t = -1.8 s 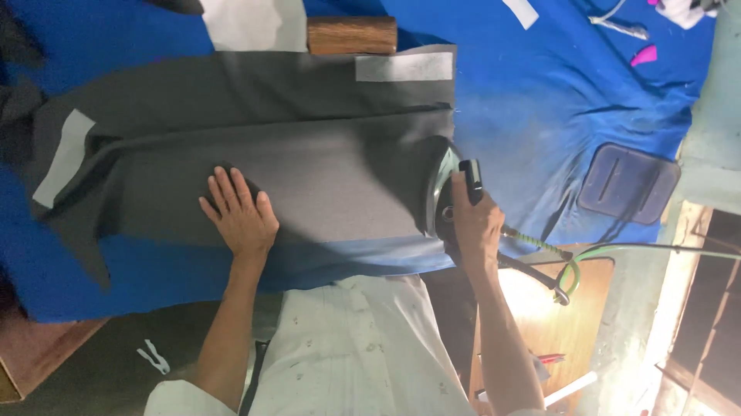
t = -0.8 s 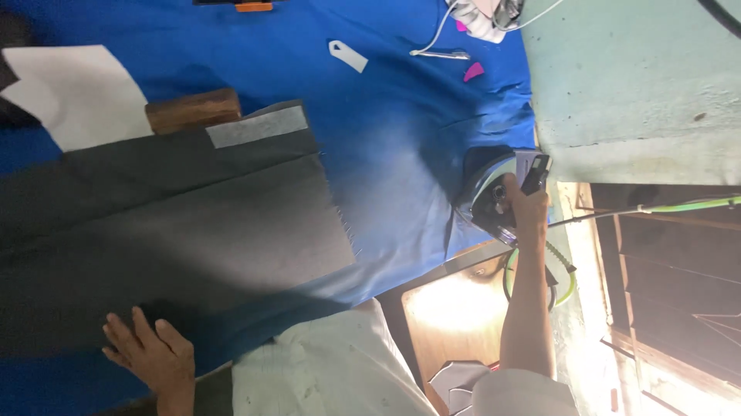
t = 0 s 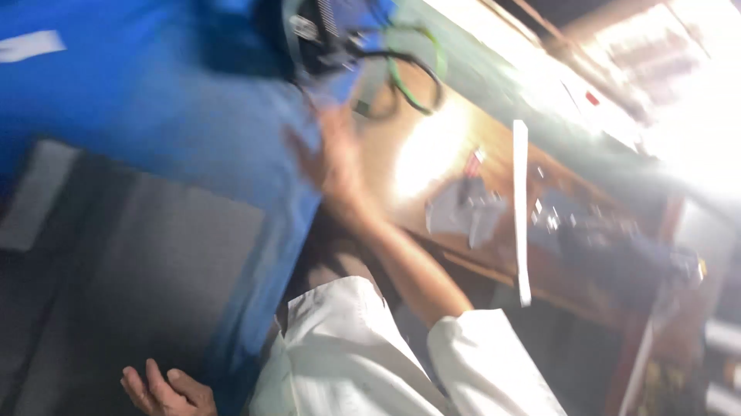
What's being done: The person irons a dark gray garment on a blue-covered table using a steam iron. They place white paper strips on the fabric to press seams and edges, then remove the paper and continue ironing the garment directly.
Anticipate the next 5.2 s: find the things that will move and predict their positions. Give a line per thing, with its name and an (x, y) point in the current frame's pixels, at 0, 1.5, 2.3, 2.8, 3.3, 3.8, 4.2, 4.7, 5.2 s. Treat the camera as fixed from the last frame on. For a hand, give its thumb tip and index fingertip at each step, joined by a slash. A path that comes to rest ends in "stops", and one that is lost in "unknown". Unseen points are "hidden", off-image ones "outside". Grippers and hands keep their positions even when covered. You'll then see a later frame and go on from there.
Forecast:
long white strip with square ends: (521, 214) hidden outside outside outside outside outside outside (88, 409)
long white strip with pointed end: (521, 214) hidden outside outside outside outside outside outside (76, 414)
left hand: (171, 369)/(153, 365) (402, 315)/(356, 306) outside/(163, 409) outside outside outside outside/(124, 415) outside/(93, 405) (142, 355)/(148, 343)
right hand: (282, 136)/(308, 105) (427, 220)/(437, 209) outside/(149, 382) (216, 270)/(204, 275) (151, 333)/(182, 333) outside (142, 358)/(74, 364) (167, 326)/(105, 327) (192, 288)/(205, 266)

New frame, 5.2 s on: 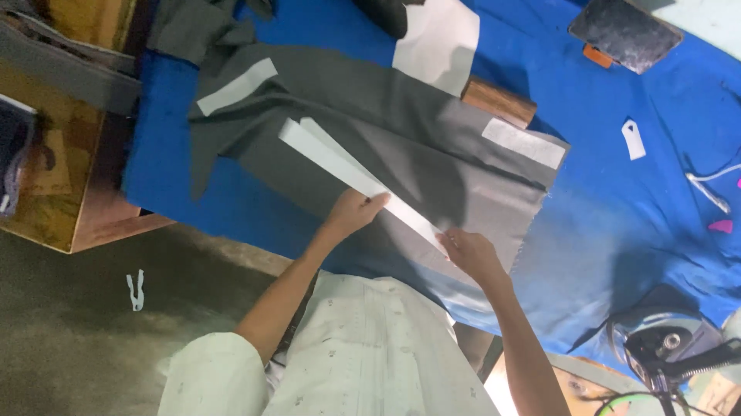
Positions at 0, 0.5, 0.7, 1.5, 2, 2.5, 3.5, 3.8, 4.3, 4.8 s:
steam iron: (662, 347) (662, 347) (666, 348) (419, 222) (407, 218) (408, 234) (412, 223) (391, 210) (625, 344) (654, 334)
long white strip with square ends: (370, 188) (390, 200) (390, 201) (379, 190) (364, 181) (370, 189) (368, 184) (355, 172) (402, 206) (435, 256)
long white strip with pointed end: (368, 180) (383, 190) (387, 196) (372, 185) (361, 179) (366, 186) (365, 182) (353, 171) (403, 200) (439, 207)
left hand: (383, 203)/(383, 199) (393, 200)/(372, 219) (390, 201)/(384, 206) (372, 188)/(369, 199) (356, 165)/(347, 185) (353, 167)/(349, 181) (355, 166)/(350, 178) (365, 172)/(357, 187) (399, 208)/(393, 222) (432, 244)/(438, 239)
right hand: (435, 240)/(443, 241) (703, 329)/(714, 374) (695, 320)/(687, 359) (417, 245)/(434, 234) (387, 224)/(418, 218) (406, 253)/(440, 246) (402, 247)/(441, 245) (377, 225)/(416, 227) (627, 297)/(617, 316) unknown

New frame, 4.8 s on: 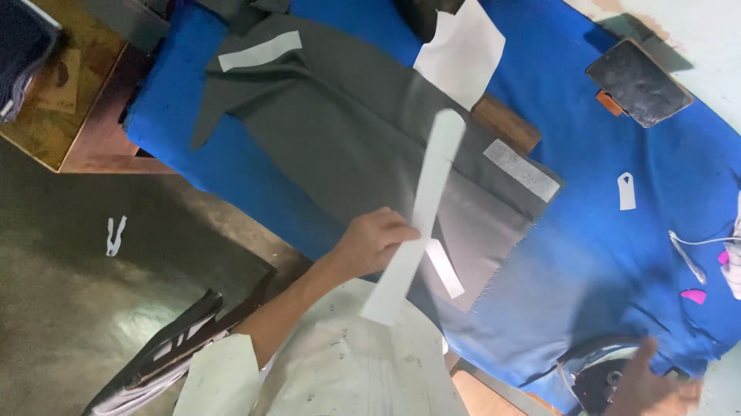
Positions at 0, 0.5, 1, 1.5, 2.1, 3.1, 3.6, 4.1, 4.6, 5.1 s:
long white strip with square ends: (411, 254) (382, 272) (295, 237) (321, 152) (385, 124) (386, 104) (390, 153) (334, 45) outside outside
long white strip with pointed end: (426, 208) (447, 207) (415, 196) (424, 171) (434, 126) (431, 113) (431, 181) (496, 195) (416, 180) (406, 133)
left hand: (412, 242)/(418, 239) (377, 273)/(389, 269) (288, 210)/(304, 208) (313, 168)/(317, 175) (382, 254)/(395, 225) (388, 210)/(391, 211) (336, 129)/(340, 135) (222, 26)/(220, 29) (315, 84)/(339, 126) (299, 112)/(298, 114)

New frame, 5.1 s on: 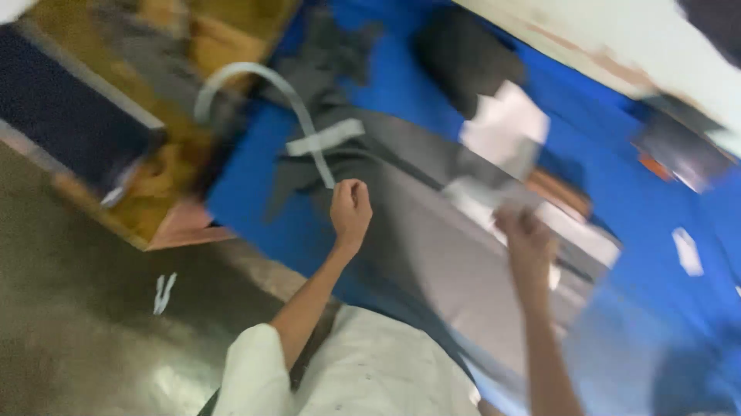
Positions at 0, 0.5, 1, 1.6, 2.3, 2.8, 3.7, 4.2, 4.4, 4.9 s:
long white strip with square ends: (278, 81) (329, 133) (511, 296) (441, 274) (410, 276) (420, 286) (419, 286) (413, 281) stops
long white strip with pointed end: (480, 210) (442, 136) stops
left hand: (365, 187)/(363, 188) (389, 226)/(390, 229) (420, 329)/(438, 300) (357, 233)/(355, 250) (339, 232)/(336, 241) (341, 229)/(336, 236) (341, 230)/(331, 233) (342, 227)/(331, 233) (343, 228)/(329, 232) (439, 306)/(447, 304)
right hand: (510, 209)/(509, 217) (424, 190)/(415, 206) (512, 278)/(505, 249) (520, 340)/(520, 334) (480, 354)/(488, 335) (516, 349)/(536, 342) (515, 349)/(541, 348) (518, 344)/(542, 348) (517, 344)/(544, 349) (514, 347)/(541, 361)

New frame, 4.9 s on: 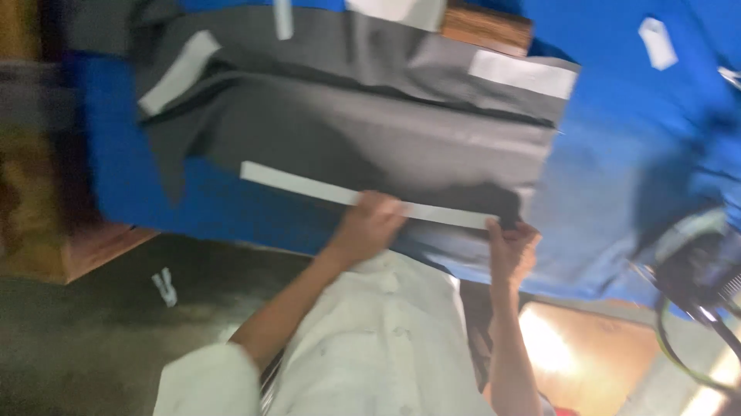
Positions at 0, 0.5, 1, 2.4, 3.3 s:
steam iron: (695, 263) (695, 263) (698, 259) (469, 226) (467, 231)
left hand: (395, 220)/(402, 215) (438, 245)/(446, 225) (439, 236)/(448, 219) (338, 223)/(344, 203) (341, 231)/(351, 214)
right hand: (490, 225)/(520, 228) (524, 227)/(543, 230) outside/(719, 285) (454, 268)/(475, 249) (474, 265)/(469, 216)

